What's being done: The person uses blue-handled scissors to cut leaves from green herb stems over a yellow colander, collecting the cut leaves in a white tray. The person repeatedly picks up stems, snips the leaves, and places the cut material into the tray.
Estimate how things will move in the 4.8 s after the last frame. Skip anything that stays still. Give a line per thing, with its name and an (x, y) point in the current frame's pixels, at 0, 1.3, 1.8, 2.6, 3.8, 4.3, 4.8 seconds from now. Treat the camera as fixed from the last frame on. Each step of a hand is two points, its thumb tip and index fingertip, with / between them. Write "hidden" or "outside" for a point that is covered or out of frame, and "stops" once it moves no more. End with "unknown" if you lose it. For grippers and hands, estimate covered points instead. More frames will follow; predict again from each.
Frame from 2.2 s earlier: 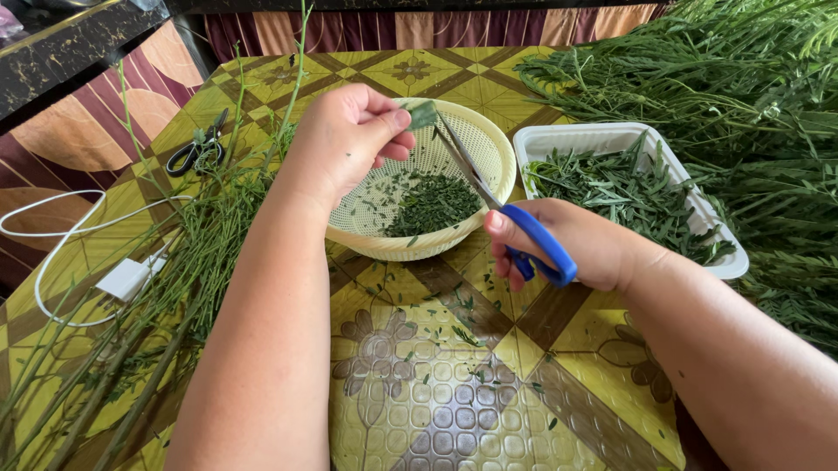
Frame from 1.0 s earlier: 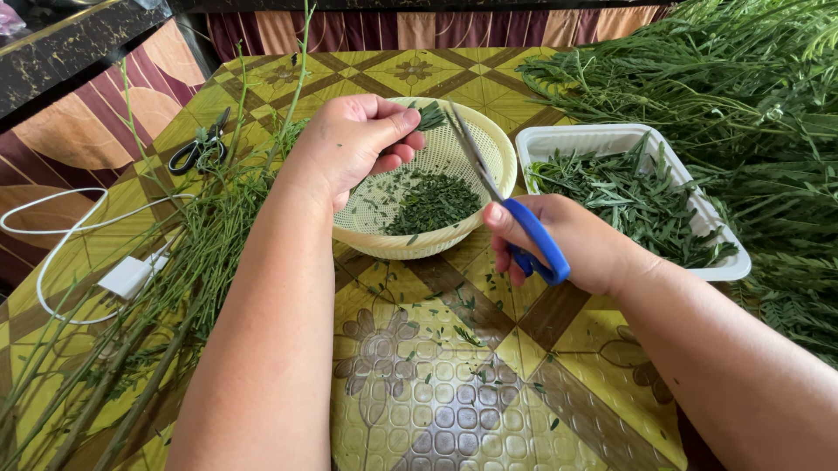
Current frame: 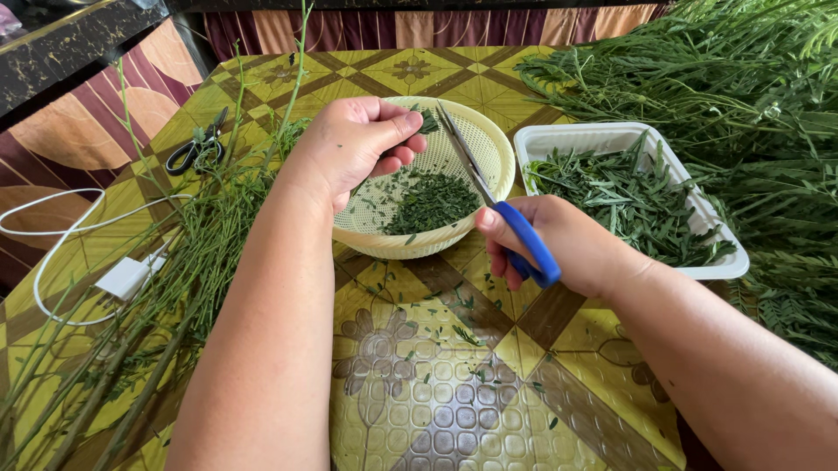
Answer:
left hand: (416, 120)/(418, 129) (424, 126)/(424, 119) (422, 127)/(419, 120) (424, 119)/(421, 114) stops
right hand: (477, 218)/(497, 257) (479, 217)/(499, 255) (475, 216)/(497, 257) (477, 218)/(495, 261) (478, 217)/(493, 254) (473, 221)/(479, 250) (470, 222)/(483, 255)

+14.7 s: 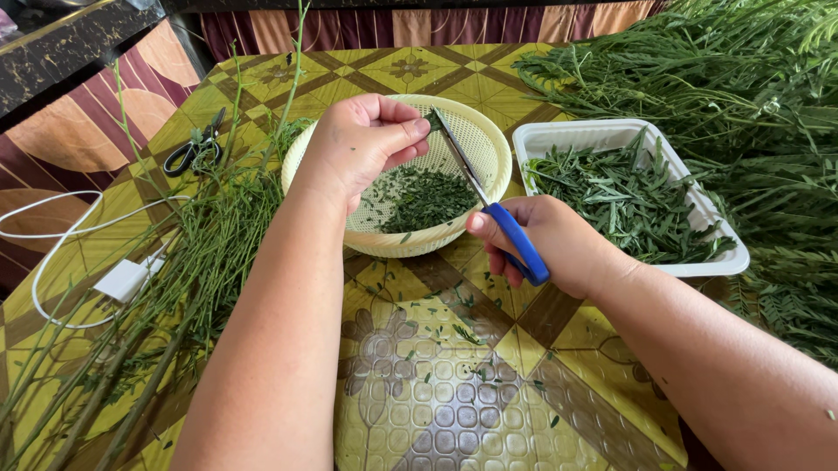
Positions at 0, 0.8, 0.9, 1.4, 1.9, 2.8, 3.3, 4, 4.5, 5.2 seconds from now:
blue-handled scissors: (487, 204) (487, 207) (484, 210) (485, 211) (482, 215) (484, 216) (613, 102) (683, 93) (700, 83) (714, 77)
left hand: (422, 124)/(419, 119) (421, 122)/(416, 114) (422, 125)/(415, 116) (430, 127)/(416, 119) (434, 136)/(416, 131) (434, 139)/(424, 144) (479, 154)/(474, 148) (596, 187)/(593, 187) (594, 192)/(638, 199) (632, 171)/(628, 168)
right hand: (470, 217)/(491, 256) (471, 214)/(489, 257) (469, 219)/(487, 259) (471, 218)/(489, 264) (468, 228)/(485, 263) (469, 231)/(492, 268) (580, 132)/(602, 162) (645, 114)/(656, 145) (657, 104)/(667, 136) (667, 97)/(676, 130)

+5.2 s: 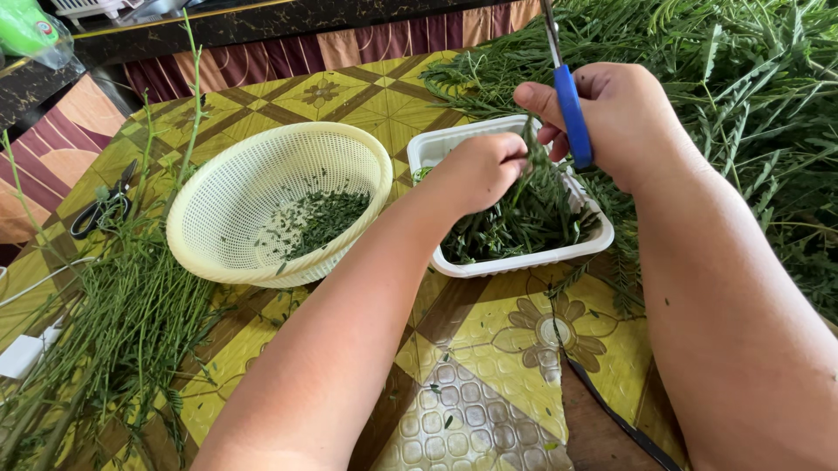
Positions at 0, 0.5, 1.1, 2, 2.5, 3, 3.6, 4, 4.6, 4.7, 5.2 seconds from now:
blue-handled scissors: (560, 69) (563, 68) (583, 57) (564, 60) (574, 56) (599, 46) (639, 25) (562, 60) (525, 90) (501, 113) (411, 207)
small bunch of green leaf sprigs: (529, 154) (503, 107) (510, 90) (500, 80) (511, 98) (529, 110) (506, 87) (514, 107) (452, 135) (412, 129) (287, 126)
left hand: (528, 163)/(528, 160) (495, 109)/(503, 120) (519, 101)/(522, 108) (502, 95)/(519, 95) (502, 117)/(521, 117) (525, 122)/(529, 133) (498, 100)/(516, 119) (507, 110)/(524, 126) (437, 141)/(438, 171) (391, 145)/(396, 176) (279, 142)/(302, 168)
right hand: (521, 94)/(544, 122) (525, 94)/(548, 123) (541, 91)/(561, 99) (521, 101)/(542, 98) (524, 99)/(545, 94) (546, 93)/(566, 81) (572, 69)/(591, 63) (520, 110)/(537, 100) (484, 126)/(510, 135) (466, 133)/(483, 152) (393, 221)/(418, 255)

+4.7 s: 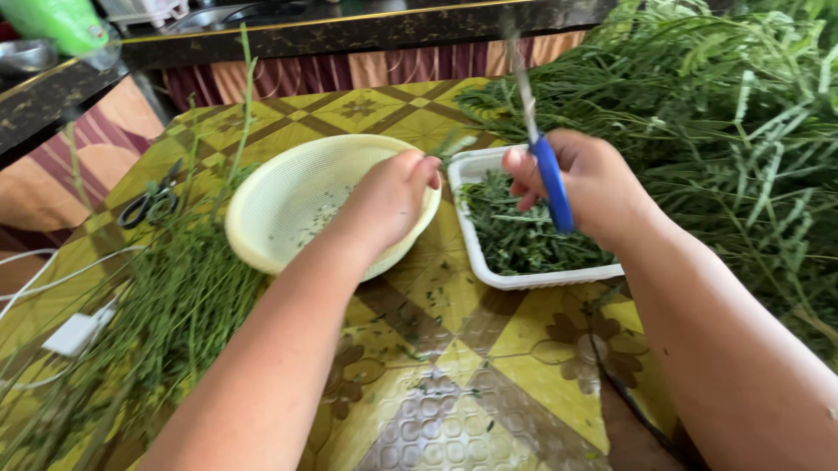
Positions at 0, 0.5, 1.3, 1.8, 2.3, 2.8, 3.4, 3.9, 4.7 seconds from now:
blue-handled scissors: (537, 139) (447, 221) (438, 239) (436, 246) (432, 254) stops
small bunch of green leaf sprigs: (449, 149) (335, 140) (364, 180) (367, 183) (358, 173) (363, 177) (368, 184) (368, 185) (360, 168)
left hand: (429, 162)/(429, 192) (327, 154)/(344, 180) (351, 187)/(349, 222) (358, 187)/(355, 222) (346, 176)/(344, 213) (353, 180)/(350, 212) (361, 184)/(357, 217) (351, 175)/(361, 210) (347, 167)/(351, 170)
right hand: (505, 155)/(516, 174) (432, 233)/(449, 267) (424, 261)/(452, 286) (422, 262)/(448, 293) (418, 264)/(439, 303) (419, 259)/(445, 300) (416, 267)/(440, 303) stops

